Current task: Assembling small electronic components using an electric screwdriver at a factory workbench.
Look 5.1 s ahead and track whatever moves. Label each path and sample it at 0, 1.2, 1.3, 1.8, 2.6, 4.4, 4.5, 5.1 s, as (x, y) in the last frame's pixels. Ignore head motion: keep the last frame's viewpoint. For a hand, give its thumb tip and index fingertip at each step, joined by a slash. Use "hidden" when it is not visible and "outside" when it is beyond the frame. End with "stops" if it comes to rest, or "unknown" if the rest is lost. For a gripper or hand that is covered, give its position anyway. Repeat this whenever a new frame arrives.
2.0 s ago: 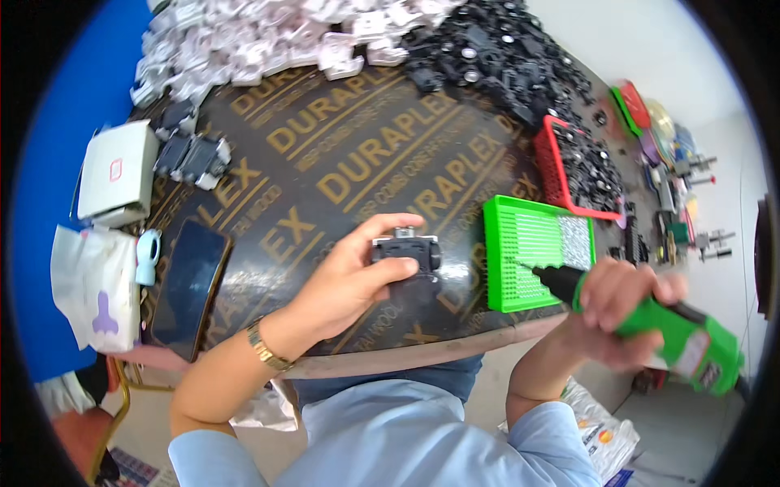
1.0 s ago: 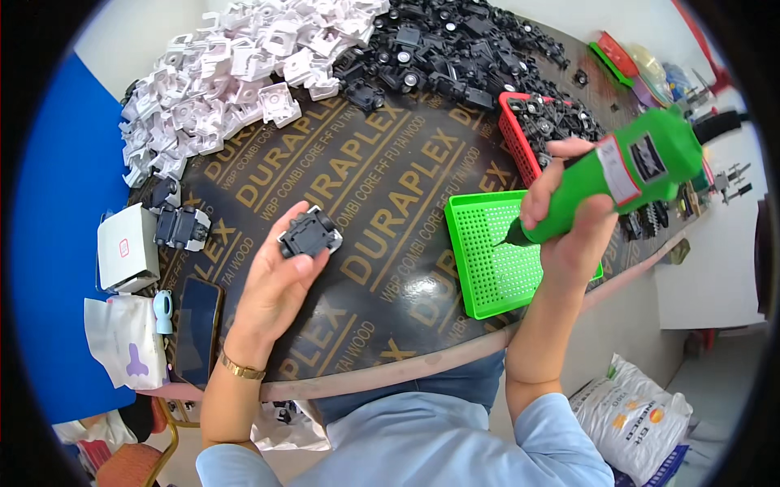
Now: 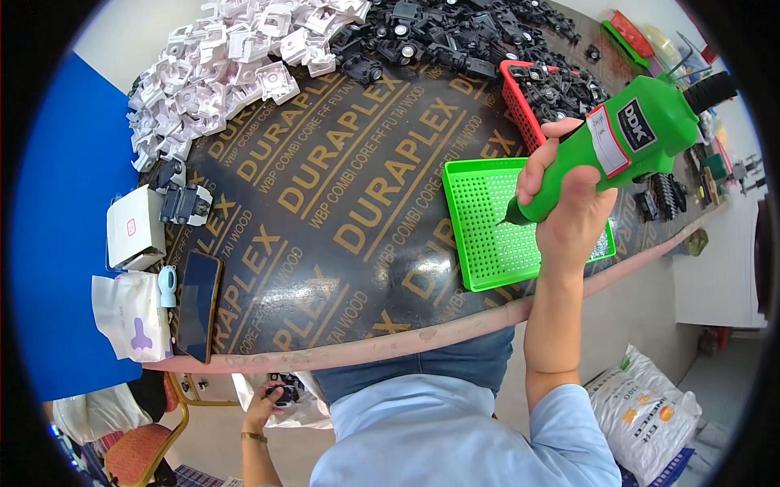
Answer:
green electric screwdriver: (600, 151) (650, 220) (644, 216) (642, 224) (643, 231) (389, 239) (387, 239) (393, 274)
black and white plastic assembly: (193, 205) (198, 204) (221, 205) (274, 230) (279, 245) (404, 274) stops
left hand: (281, 389)/(282, 386) (194, 226)/(192, 185) (223, 232)/(212, 186) (281, 262)/(250, 204) (273, 263)/(264, 228) (394, 305)/(403, 273) (393, 305)/(403, 274) (394, 303)/(406, 267)
right hand: (591, 177)/(545, 122) (669, 226)/(630, 149) (664, 218)/(623, 143) (667, 238)/(622, 147) (674, 250)/(630, 151) (400, 329)/(383, 212) (397, 327)/(381, 212) (402, 361)/(381, 183)

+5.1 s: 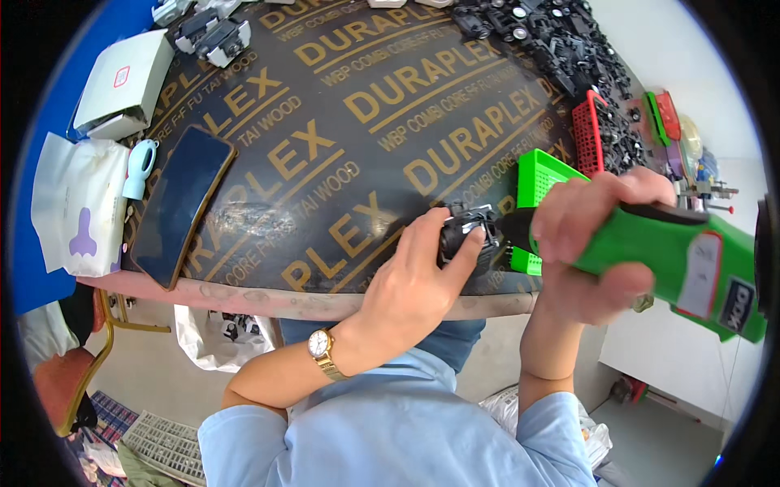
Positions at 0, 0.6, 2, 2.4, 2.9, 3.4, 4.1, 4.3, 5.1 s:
green electric screwdriver: (652, 253) (667, 258) (656, 241) (631, 243) (625, 214) (691, 277) (666, 247) stops
right hand: (656, 323)/(639, 175) (673, 264)/(661, 204) (645, 333)/(584, 131) (569, 311)/(551, 178) (538, 196)/(576, 166) (677, 300)/(689, 172) (648, 233)/(657, 198) (651, 238)/(657, 199) (638, 227)/(654, 195)

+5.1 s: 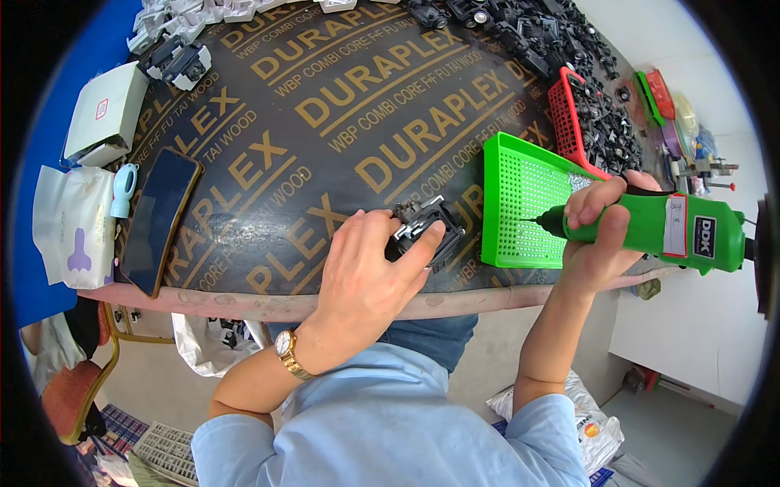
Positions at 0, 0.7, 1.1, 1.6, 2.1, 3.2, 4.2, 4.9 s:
green electric screwdriver: (648, 226) (636, 252) (612, 234) (610, 259) (633, 268) (650, 239) (616, 322) (558, 338)
left hand: (414, 269)/(437, 228) (414, 262)/(439, 229) (414, 264)/(443, 232) (417, 262)/(441, 235) (416, 269)/(449, 239) (410, 272)/(442, 236) (413, 264)/(440, 227) (426, 257)/(429, 236)
right hand: (616, 204)/(634, 166) (618, 329)/(624, 157) (579, 305)/(571, 187) (545, 260)/(584, 185) (606, 332)/(607, 208) (633, 242)/(634, 186) (598, 389)/(607, 228) (470, 395)/(520, 292)

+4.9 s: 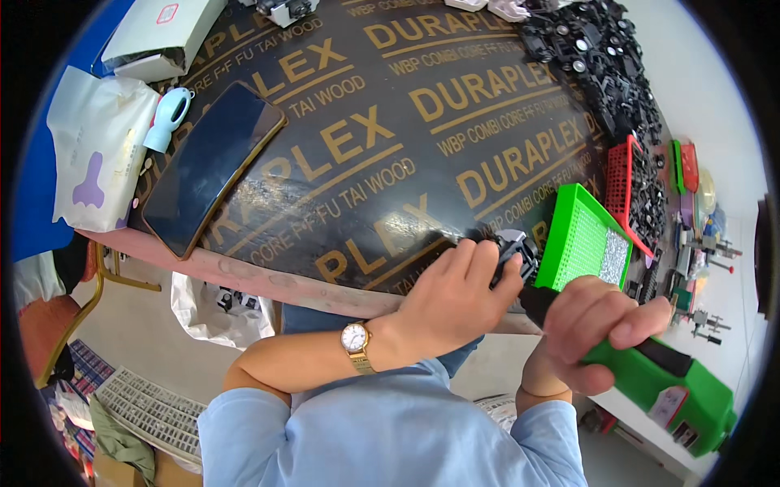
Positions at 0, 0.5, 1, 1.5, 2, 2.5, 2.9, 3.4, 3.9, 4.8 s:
green electric screwdriver: (640, 371) (641, 384) (702, 343) (691, 272) (660, 256) (650, 277) (647, 277) (647, 291) (647, 277) (659, 272)
black and white plastic assembly: (509, 257) (513, 260) (500, 263) (545, 242) (536, 235) (531, 255) (527, 267) (525, 285) (530, 258) (494, 249)
left hand: (497, 278)/(508, 261) (496, 278)/(515, 258) (482, 278)/(515, 254) (492, 255)/(549, 241) (466, 236)/(525, 235) (489, 250)/(530, 251) (480, 259)/(531, 279) (487, 281)/(537, 322) (493, 276)/(540, 280) (465, 277)/(514, 193)
right hand: (567, 407)/(623, 339) (610, 393)/(635, 323) (674, 330)/(696, 275) (670, 249)/(679, 218) (585, 248)/(626, 195) (559, 301)/(602, 206) (563, 310)/(590, 213) (556, 329)/(598, 240) (563, 297)/(602, 223) (571, 284)/(613, 195)

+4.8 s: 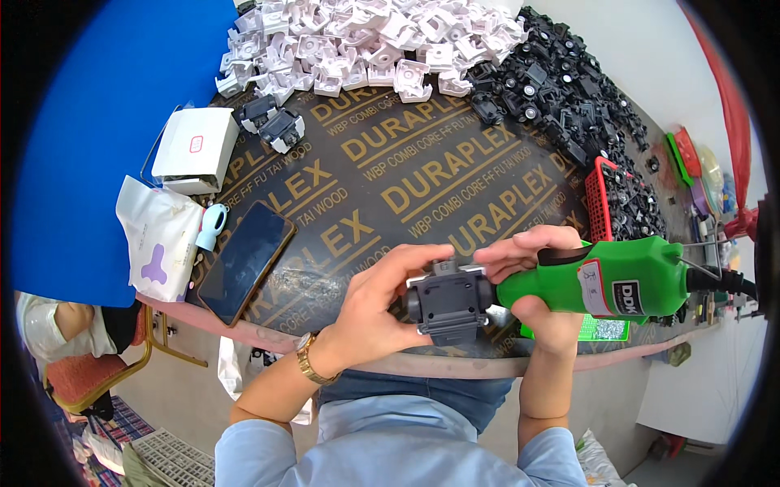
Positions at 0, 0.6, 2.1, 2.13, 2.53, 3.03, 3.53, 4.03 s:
green electric screwdriver: (591, 280) (609, 268) (540, 226) (537, 225) (538, 223) (536, 231) (536, 221) (529, 226)
black and white plastic assembly: (447, 302) (442, 269) (406, 293) (397, 311) hidden hidden hidden hidden
left hand: (435, 328)/(448, 256) (441, 286)/(457, 245) (410, 287)/(415, 255) (406, 301)/(411, 272) (285, 348)/(274, 342) (291, 322)/(276, 312) (373, 394)/(392, 359) (482, 200)/(487, 188)
right hand: (498, 314)/(523, 230) (524, 276)/(550, 222) (490, 244)/(563, 215) (489, 245)/(561, 215) (485, 251)/(561, 212) (485, 254)/(562, 220) (486, 242)/(566, 214) (490, 255)/(559, 226)

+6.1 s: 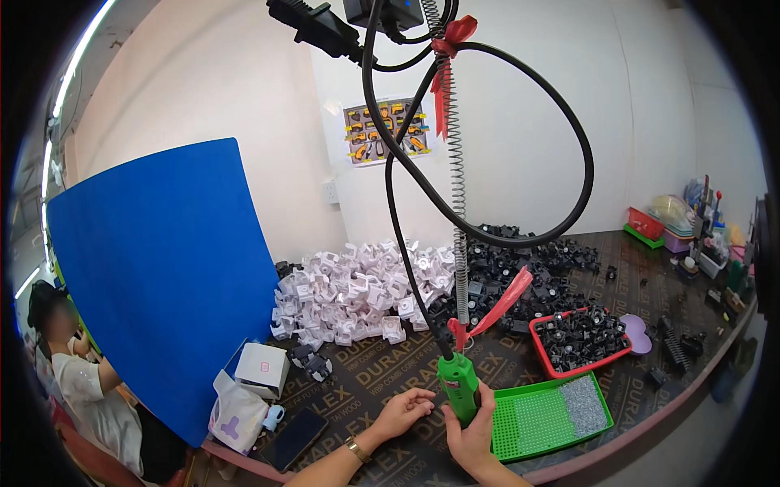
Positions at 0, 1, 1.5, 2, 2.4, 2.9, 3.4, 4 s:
green electric screwdriver: (459, 388) (453, 389) (450, 387) (454, 389) (449, 388) (463, 383) (467, 381) (484, 380)
black power plug: (317, 26) (317, 26) (317, 26) (319, 32) (321, 35) (301, 31) (307, 30) hidden
black power adapter with blue light: (384, 11) (384, 11) (384, 11) (404, 9) (384, 13) (380, 9) (390, 19) hidden
left hand: (428, 404)/(433, 396) (428, 403)/(432, 395) (410, 386)/(411, 375) outside (376, 17)/(311, 10) (361, 11)/(291, 8) outside/(303, 2) (356, 293)/(329, 242)
right hand: (446, 411)/(478, 382) (442, 412)/(474, 382) (442, 408)/(471, 381) (445, 410)/(476, 382) (442, 410)/(471, 381) (448, 409)/(483, 379) (451, 404)/(486, 376) (461, 406)/(496, 375)

